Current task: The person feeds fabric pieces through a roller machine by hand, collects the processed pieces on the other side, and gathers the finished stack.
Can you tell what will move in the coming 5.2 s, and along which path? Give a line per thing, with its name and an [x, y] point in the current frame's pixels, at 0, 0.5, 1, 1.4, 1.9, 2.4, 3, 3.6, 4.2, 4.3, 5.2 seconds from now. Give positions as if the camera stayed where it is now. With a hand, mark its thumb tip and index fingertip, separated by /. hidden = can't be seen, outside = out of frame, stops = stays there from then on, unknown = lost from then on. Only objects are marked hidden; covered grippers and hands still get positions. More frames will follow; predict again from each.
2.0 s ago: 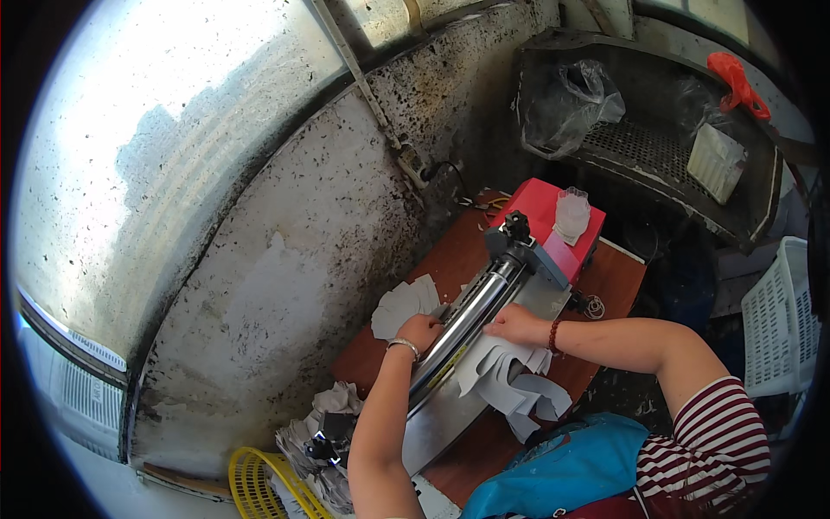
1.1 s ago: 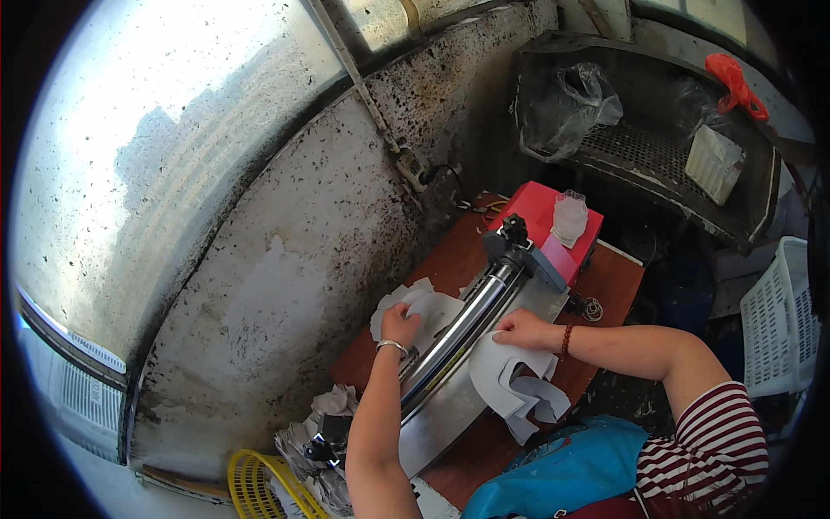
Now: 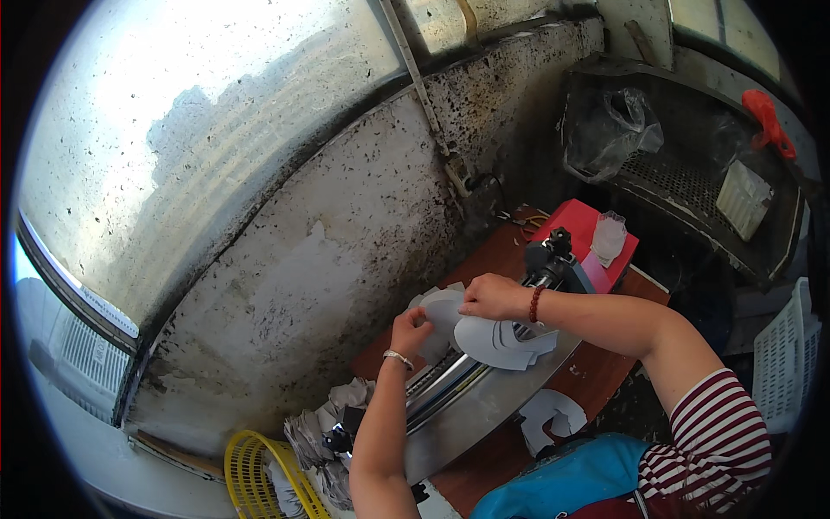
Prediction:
bunch of white U-shaped fabric pieces: [497, 341] [556, 379] [542, 375] [552, 386] [538, 401] [556, 398] [553, 406] [550, 412] [571, 377] [557, 393] [555, 380]
white U-shaped fabric piece: hidden [508, 374] [505, 390] [506, 377] [476, 325] [414, 294] hidden hidden hidden hidden hidden
white U-shaped fabric piece: hidden hidden hidden hidden hidden hidden [473, 316] [482, 307] [528, 375] [515, 375] [511, 379]
left hand: [433, 323]/[434, 315] [445, 325]/[450, 318] [475, 334]/[471, 339] [475, 335]/[467, 338] [467, 328]/[460, 328] [399, 299]/[395, 291] [447, 336]/[453, 324] [463, 320]/[469, 310] [503, 376]/[513, 374] [493, 384]/[507, 380] [492, 329]/[482, 330]
right hand: [468, 309]/[473, 305] [540, 354]/[546, 364] [524, 347]/[528, 357] [539, 372]/[540, 364] [519, 382]/[513, 376] [549, 371]/[543, 378] [549, 381]/[546, 384] [547, 383]/[542, 386] [544, 351]/[536, 353] [544, 362]/[542, 375] [540, 355]/[546, 346]

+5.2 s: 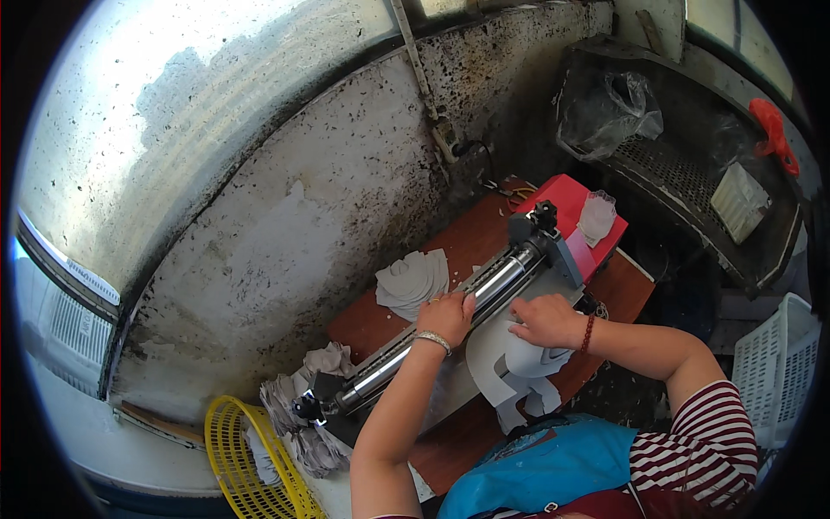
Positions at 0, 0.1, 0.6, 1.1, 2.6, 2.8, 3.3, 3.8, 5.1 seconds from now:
bunch of white U-shaped fabric pieces: [532, 358] [533, 360] [532, 392] [522, 381] [516, 355] [518, 357] [514, 354] stops
white U-shaped fabric piece: hidden hidden hidden hidden hidden [468, 362] [440, 280] hidden hidden
left hand: [470, 299]/[460, 299] [475, 292]/[466, 294] [465, 289]/[460, 301] [456, 294]/[458, 301] [427, 287]/[432, 275] [451, 301]/[450, 303] [423, 279]/[423, 259] [401, 282]/[407, 259] [416, 282]/[414, 260]
right hand: [517, 330]/[525, 322] [520, 342]/[527, 334] [503, 359]/[505, 357] [507, 352]/[512, 351] [507, 332]/[520, 341] [492, 325]/[512, 329] [508, 329]/[515, 335] [507, 328]/[514, 338] [503, 327]/[505, 329]

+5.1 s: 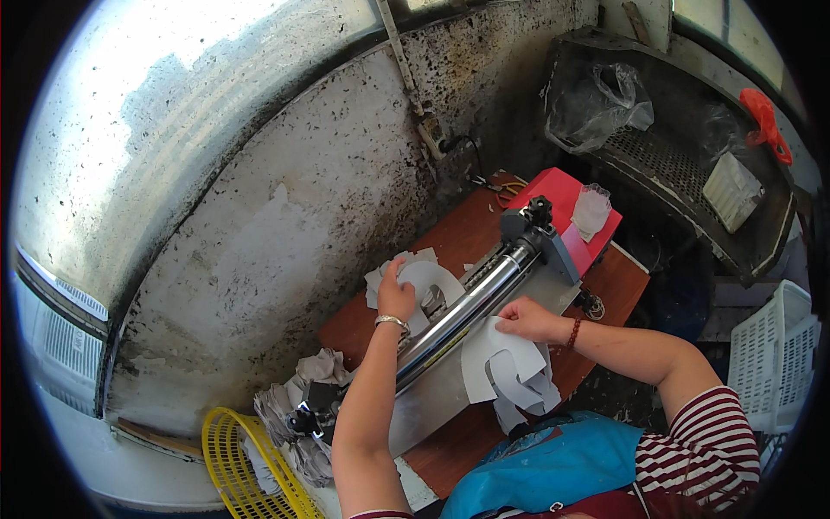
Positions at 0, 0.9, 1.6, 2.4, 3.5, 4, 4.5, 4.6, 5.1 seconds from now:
white U-shaped fabric piece: hidden hidden hidden hidden hidden [456, 368] [419, 273] [416, 269] hidden
left hand: [407, 285]/[403, 262] [439, 306]/[437, 305] [388, 288]/[387, 257] [386, 281]/[393, 266] [419, 302]/[431, 292] [443, 304]/[437, 307] [399, 278]/[397, 255] [396, 278]/[399, 249] [443, 306]/[435, 311]

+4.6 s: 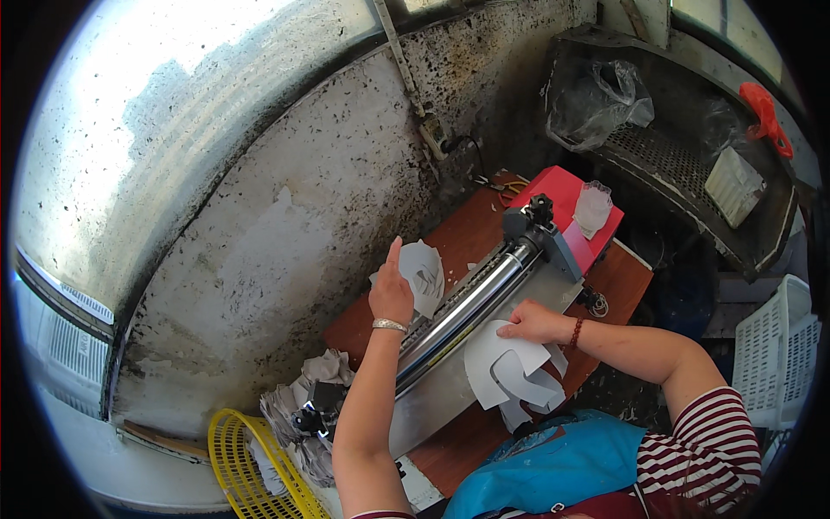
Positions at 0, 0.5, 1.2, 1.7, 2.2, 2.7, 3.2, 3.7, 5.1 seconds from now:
white U-shaped fabric piece: hidden [474, 365] [432, 275] [408, 284] hidden hidden hidden hidden hidden
white U-shaped fabric piece: hidden hidden hidden [491, 353] [479, 356] [442, 284] [408, 262] [397, 273] [384, 261]
left hand: [400, 278]/[403, 249] [448, 305]/[439, 311] [413, 280]/[404, 278] [388, 278]/[386, 268] [433, 299]/[438, 298] [427, 288]/[421, 288] [386, 267]/[380, 269] [366, 268]/[368, 262] [360, 263]/[360, 243]
right hand: [502, 333]/[514, 334] [492, 321]/[498, 330] [508, 336]/[506, 319] [521, 350]/[512, 344] [508, 347]/[499, 340] [510, 354]/[506, 349] [539, 371]/[536, 367] [539, 380]/[539, 377] [533, 386]/[531, 383]

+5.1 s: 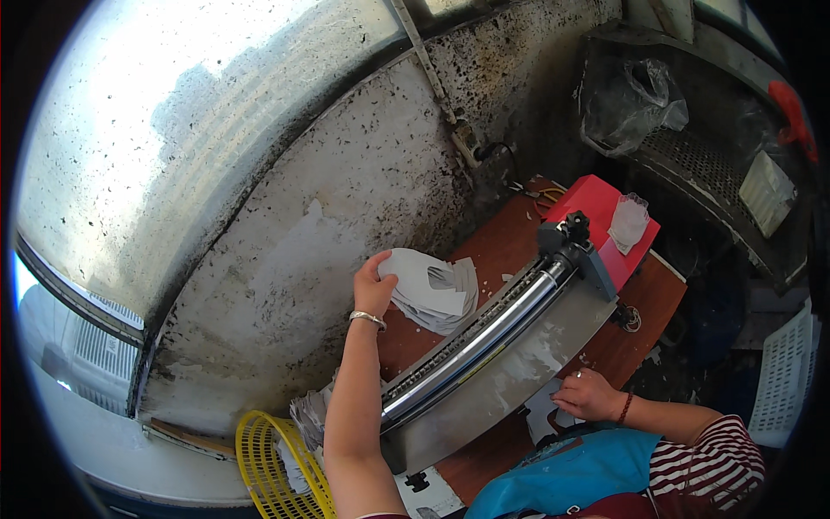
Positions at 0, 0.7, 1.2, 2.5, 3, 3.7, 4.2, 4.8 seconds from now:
white U-shaped fabric piece: [416, 275] [442, 289] hidden hidden hidden hidden hidden hidden
left hand: [392, 278]/[391, 258] [435, 317]/[440, 305] [453, 321]/[456, 314] [526, 301]/[516, 292] [517, 298]/[505, 298] [504, 317]/[494, 305] [501, 320]/[493, 305] [486, 320]/[481, 314]
right hand: [561, 403]/[560, 400] [564, 407]/[562, 405] [573, 400]/[574, 382] [643, 205]/[654, 206] [583, 389]/[585, 384] [571, 400]/[569, 388] [571, 400]/[565, 392] [573, 391]/[563, 389]

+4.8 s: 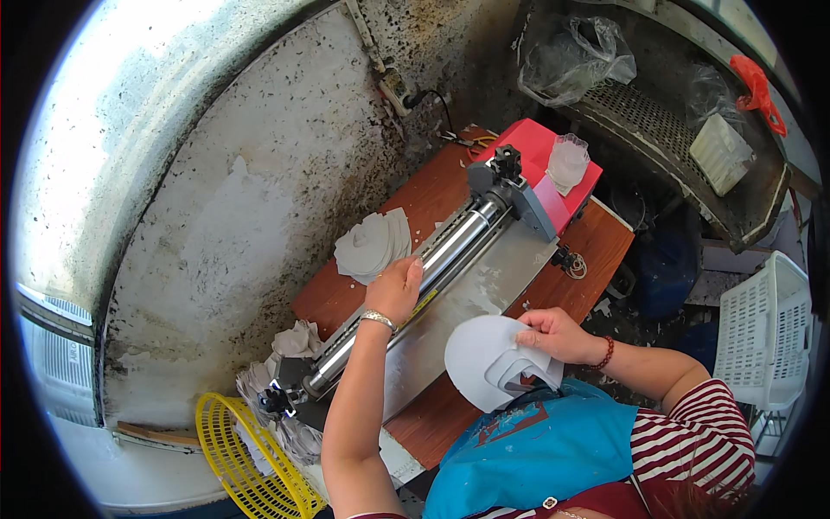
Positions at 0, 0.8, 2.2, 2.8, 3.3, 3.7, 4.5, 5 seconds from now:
stack of white U-shaped fabric pieces: [493, 357] [475, 329] stops
white U-shaped fabric piece: hidden hidden hidden hidden [438, 328] [398, 232] hidden hidden
left hand: [418, 262]/[414, 258] [411, 259]/[410, 262] [407, 261]/[413, 258] [411, 256]/[408, 255] [398, 255]/[407, 251] [373, 233]/[373, 212] [376, 237]/[376, 221] [405, 257]/[402, 251]
right hand: [518, 336]/[507, 334] [480, 289]/[478, 294] [458, 277]/[466, 289] [467, 282]/[471, 289] [463, 281]/[476, 289] [477, 292]/[488, 298] [477, 290]/[488, 297] [469, 289]/[481, 296]

